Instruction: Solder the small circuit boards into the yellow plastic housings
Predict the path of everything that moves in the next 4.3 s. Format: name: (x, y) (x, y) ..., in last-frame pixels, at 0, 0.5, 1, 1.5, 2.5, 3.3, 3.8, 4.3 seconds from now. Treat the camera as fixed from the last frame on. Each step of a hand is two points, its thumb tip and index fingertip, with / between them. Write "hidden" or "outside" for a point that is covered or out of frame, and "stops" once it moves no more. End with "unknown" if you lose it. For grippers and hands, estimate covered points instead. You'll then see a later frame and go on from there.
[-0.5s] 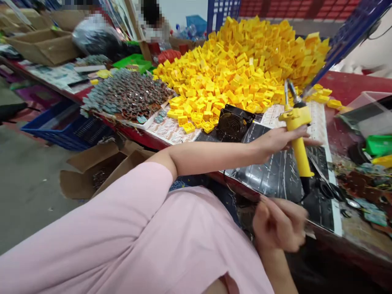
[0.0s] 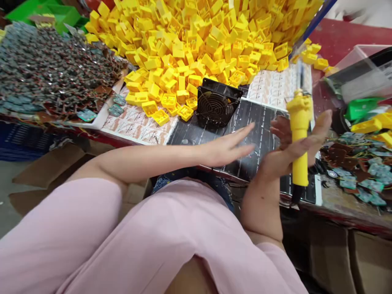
yellow soldering iron: (300, 135) (286, 121) (236, 89) (171, 113) (146, 137) (148, 126) (185, 129) (226, 133)
yellow plastic housing: (185, 113) (185, 113) (188, 126) (194, 140) (187, 145) (194, 145) (198, 145) (198, 145)
yellow plastic housing: (160, 117) (160, 117) (160, 117) (171, 127) (183, 141) (187, 142) stops
small green circuit board: hidden hidden hidden hidden hidden (157, 108) (159, 133) hidden
left hand: (250, 149)/(258, 133) (226, 167)/(227, 163) (188, 130)/(192, 121) (162, 128)/(171, 121) (112, 112)/(117, 107) (144, 119)/(151, 128) (165, 128)/(158, 126) (163, 132)/(164, 137)
right hand: (323, 142)/(336, 115) (275, 114)/(280, 108) (226, 105)/(247, 92) (191, 149)/(190, 139) (178, 154)/(174, 138) (180, 148)/(175, 139) unknown

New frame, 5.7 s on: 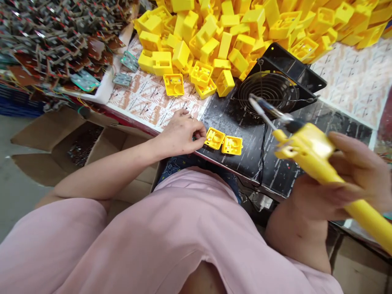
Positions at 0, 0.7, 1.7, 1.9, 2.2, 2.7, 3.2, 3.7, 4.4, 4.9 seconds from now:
yellow soldering iron: (325, 170) (269, 188) (289, 193) (284, 190) (275, 191) (289, 191) (290, 186) (279, 184) (264, 181) (286, 187)
small green circuit board: hidden hidden hidden hidden hidden hidden (189, 137) (196, 128) hidden hidden
left hand: (202, 139)/(201, 141) (203, 138)/(200, 139) (203, 137)/(199, 138) (203, 138)/(200, 139) (203, 137)/(200, 139) (203, 138)/(199, 138) (200, 135)/(200, 127) (208, 130)/(207, 131) (207, 130)/(205, 132) (207, 129)/(204, 132)
right hand: (351, 183)/(335, 134) (245, 175)/(257, 180) (257, 175)/(271, 168) (255, 174)/(274, 160) (246, 174)/(258, 178) (258, 174)/(276, 168) (262, 169)/(286, 156) (257, 171)/(277, 160) (243, 170)/(254, 172) (260, 171)/(273, 168)

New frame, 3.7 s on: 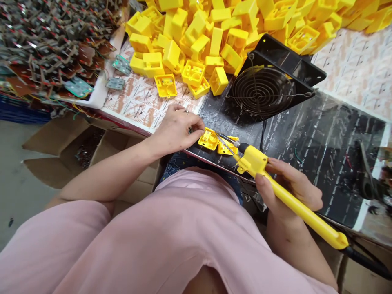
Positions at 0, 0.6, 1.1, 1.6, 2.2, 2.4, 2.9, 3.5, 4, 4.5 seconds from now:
yellow soldering iron: (276, 186) (259, 184) (282, 190) (280, 183) (244, 144) (245, 147) (238, 146) (240, 148) (240, 150) (247, 150)
yellow plastic housing: (228, 145) (228, 145) (228, 145) (228, 145) (227, 145) (227, 148) (219, 145) (220, 146) (220, 146) (227, 145)
yellow plastic housing: (209, 139) (209, 139) (209, 139) (209, 139) (209, 139) (169, 128) (137, 163) stops
yellow plastic housing: (165, 86) (165, 86) (165, 86) (165, 86) (165, 86) (165, 86) (183, 105) (191, 120) (191, 119) (206, 137)
small green circuit board: (191, 129) hidden hidden hidden (190, 136) (152, 138) (146, 150) (142, 156) stops
left hand: (202, 130)/(202, 132) (201, 130)/(200, 133) (201, 130)/(199, 132) (203, 130)/(200, 131) (192, 140)/(195, 125) (155, 145)/(165, 134) (186, 115)/(190, 96) (169, 157)/(166, 154) (185, 148)/(200, 145) (166, 113)/(168, 112)
right hand: (253, 172)/(273, 161) (238, 171)/(247, 174) (255, 172)/(267, 170) (248, 178)/(268, 154) (227, 158)/(228, 148) (226, 155)/(225, 146) (218, 153)/(218, 142) (219, 154)/(220, 143) (219, 155)/(221, 141) (227, 151)/(228, 137)

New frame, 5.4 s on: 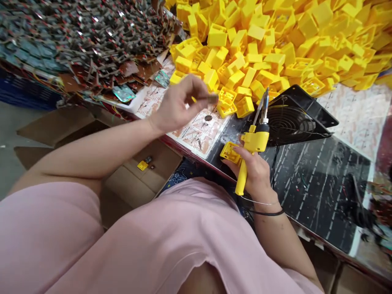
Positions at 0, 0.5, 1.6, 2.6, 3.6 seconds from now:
yellow soldering iron: (250, 153) (303, 196) (297, 207) (296, 209) (243, 157)
yellow plastic housing: (238, 157) (246, 164) (246, 164) (246, 164) hidden
small green circuit board: (208, 98) (210, 134) hidden hidden hidden
left hand: (210, 103)/(203, 99) (216, 139)/(213, 131) (225, 146)/(223, 150) (226, 147)/(219, 149) (221, 151)/(218, 155)
right hand: (225, 160)/(232, 148) (278, 198)/(322, 168) (269, 190)/(293, 182) (270, 189)/(285, 198) (228, 162)/(231, 150)

